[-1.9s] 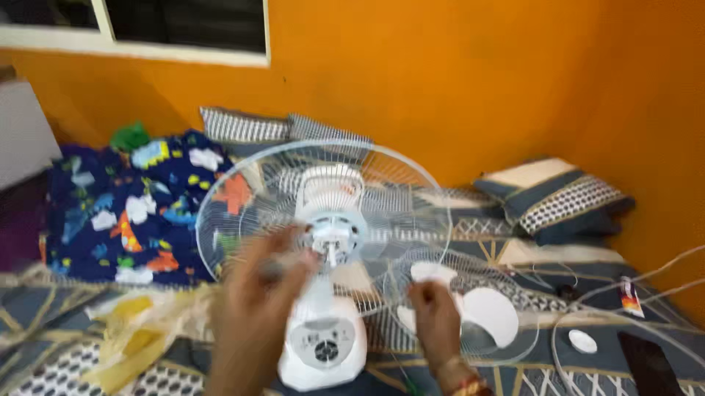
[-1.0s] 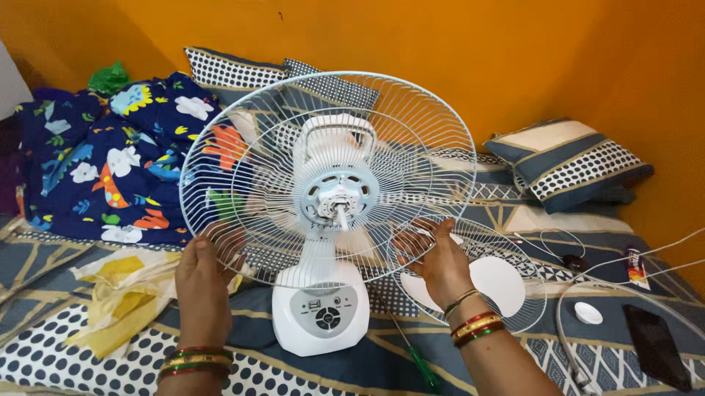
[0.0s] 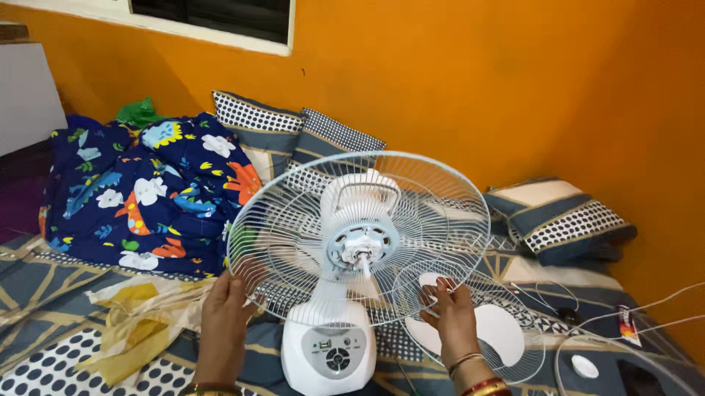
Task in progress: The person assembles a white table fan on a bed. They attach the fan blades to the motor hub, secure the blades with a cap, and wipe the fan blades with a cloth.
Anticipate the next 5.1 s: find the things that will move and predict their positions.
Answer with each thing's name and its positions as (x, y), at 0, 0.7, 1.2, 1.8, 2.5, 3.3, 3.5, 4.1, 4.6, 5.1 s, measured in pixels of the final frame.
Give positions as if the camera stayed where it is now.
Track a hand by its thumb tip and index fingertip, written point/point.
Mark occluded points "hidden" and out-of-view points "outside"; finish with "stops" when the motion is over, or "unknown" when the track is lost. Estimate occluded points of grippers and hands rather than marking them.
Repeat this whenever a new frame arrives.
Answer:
left hand: (237, 274)/(250, 264) (238, 280)/(210, 276) (348, 278)/(348, 268) (335, 268)/(346, 256) (337, 271)/(348, 258) (346, 249)/(357, 266) (344, 249)/(353, 263) (347, 253)/(347, 255) (352, 256)/(355, 259) (351, 271)/(355, 252)
right hand: (440, 280)/(438, 281) (351, 262)/(379, 229) (359, 260)/(380, 240) (359, 256)/(373, 238) (368, 249)/(381, 245) (382, 227)/(363, 264) (383, 229)/(361, 261) (385, 234)/(361, 266) (391, 236)/(366, 268) (385, 238)/(361, 268)

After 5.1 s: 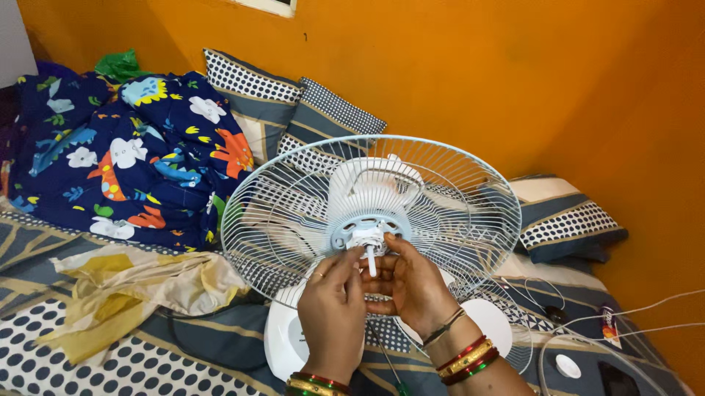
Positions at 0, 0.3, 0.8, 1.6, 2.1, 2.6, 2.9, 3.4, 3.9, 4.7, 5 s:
left hand: (354, 270)/(360, 251) (356, 278)/(361, 255) (353, 271)/(360, 253) (351, 284)/(364, 264) (356, 283)/(365, 262) (360, 286)/(368, 264) (358, 285)/(368, 267) (335, 268)/(341, 255) (353, 267)/(355, 260) (365, 251)/(382, 261) (359, 252)/(364, 258)
right hand: (390, 237)/(361, 266) (391, 239)/(362, 267) (389, 239)/(361, 268) (392, 240)/(364, 268) (382, 253)/(373, 265) (385, 256)/(374, 257) (377, 268)/(370, 259) (373, 270)/(366, 268) (398, 264)/(391, 266) (411, 268)/(402, 269) (403, 283)/(397, 287)

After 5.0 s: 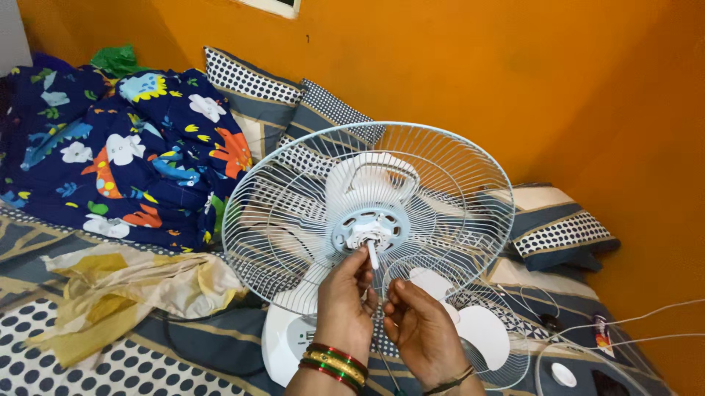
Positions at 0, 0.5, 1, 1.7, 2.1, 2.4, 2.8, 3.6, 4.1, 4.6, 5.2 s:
left hand: (359, 253)/(363, 258) (358, 258)/(364, 259) (356, 255)/(353, 254) (355, 261)/(352, 256) (353, 261)/(352, 257) (352, 261)/(350, 257) (352, 260)/(349, 257) (353, 257)/(351, 251) (357, 257)/(353, 247) (354, 253)/(351, 250) (364, 255)/(368, 239)
right hand: (402, 285)/(396, 288) (392, 274)/(381, 270) (371, 260)/(361, 260) (367, 260)/(359, 257) (364, 256)/(356, 253) (365, 261)/(356, 256) (384, 262)/(385, 254) (361, 256)/(363, 245) (376, 253)/(375, 243) (396, 250)/(393, 240) (383, 253)/(385, 245)

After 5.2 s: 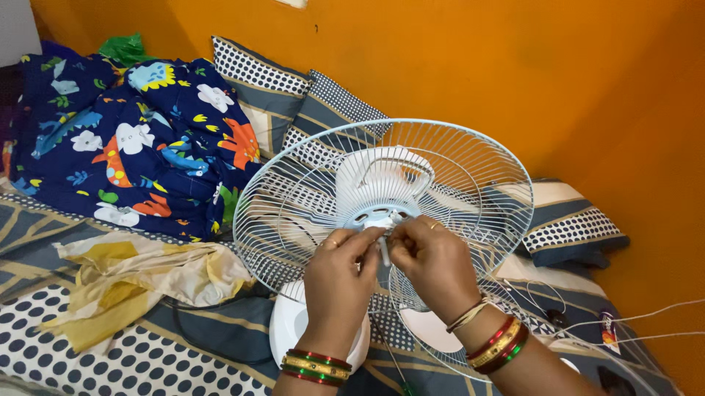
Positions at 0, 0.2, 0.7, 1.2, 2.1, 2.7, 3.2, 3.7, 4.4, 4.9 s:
white table fan with rear wire grille: (377, 220) (378, 220) (379, 221) (382, 226) (387, 232) (385, 238) (380, 230) (376, 226) (374, 233) (377, 226)
white three-blade fan propeller: (446, 328) (446, 328) (446, 328) (446, 328) (446, 328) (446, 328) (446, 328) (454, 309) (488, 298) (611, 328)
left hand: (375, 247)/(379, 231) (379, 247)/(386, 232) (378, 243)/(379, 239) (383, 250)/(385, 246) (378, 279)/(373, 239) (384, 294)/(384, 277) (380, 285)/(378, 246) (367, 272)/(365, 249) (360, 272)/(360, 252) (368, 275)/(367, 254)
right hand: (394, 246)/(396, 239) (396, 243)/(395, 238) (393, 246)/(394, 240) (403, 252)/(397, 252) (368, 395)/(367, 383) outside/(407, 381) (440, 322)/(440, 297) (433, 320)/(437, 301) (473, 319)/(484, 287) (564, 331)/(593, 314)

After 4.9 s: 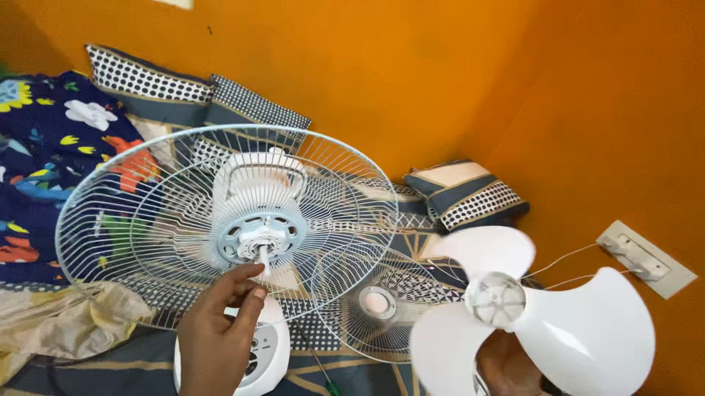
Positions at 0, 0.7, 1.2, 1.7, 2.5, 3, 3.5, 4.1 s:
white table fan with rear wire grille: (258, 239) (258, 239) (258, 239) (258, 239) (258, 239) (261, 226) (261, 220) (239, 224)
white three-blade fan propeller: (496, 299) outside hidden hidden (83, 349) (32, 326) (97, 287) (83, 293)
left hand: (261, 290)/(260, 265) (189, 281)/(188, 258) (93, 275)/(111, 264) (141, 273)/(162, 262) (168, 278)/(163, 263) (108, 259)/(91, 228) (151, 279)/(117, 244) (278, 292)/(279, 238)
right hand: (475, 301)/(501, 277) (358, 355)/(404, 306) (244, 313)/(294, 271) (261, 321)/(308, 279) (234, 304)/(286, 262) (240, 279)/(292, 239) (239, 277)/(300, 242) (272, 281)/(303, 247)

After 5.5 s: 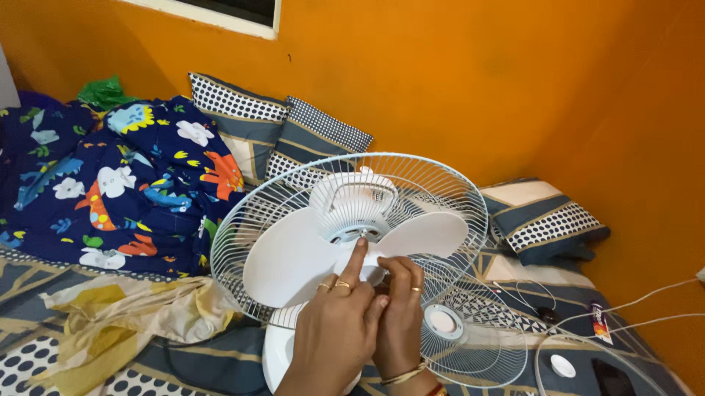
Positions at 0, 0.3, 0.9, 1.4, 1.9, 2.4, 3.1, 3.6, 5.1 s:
white three-blade fan propeller: (362, 262) (358, 266) (356, 267) (361, 262) (361, 267) (358, 266) (353, 267) (354, 271) (355, 276)
left hand: (382, 300)/(368, 300) (382, 302)/(371, 302) (393, 318)/(385, 312) (354, 298)/(350, 246) (348, 295)/(341, 287) (304, 274)/(294, 260) (274, 250)/(280, 263) (286, 252)/(282, 269) (288, 252)/(284, 269)
right hand: (372, 288)/(385, 260) (372, 293)/(378, 262) (364, 290)/(380, 263) (359, 286)/(380, 257) (357, 288)/(384, 261) (356, 284)/(389, 262) (355, 262)/(390, 235) (278, 231)/(325, 201) (291, 212)/(336, 183)

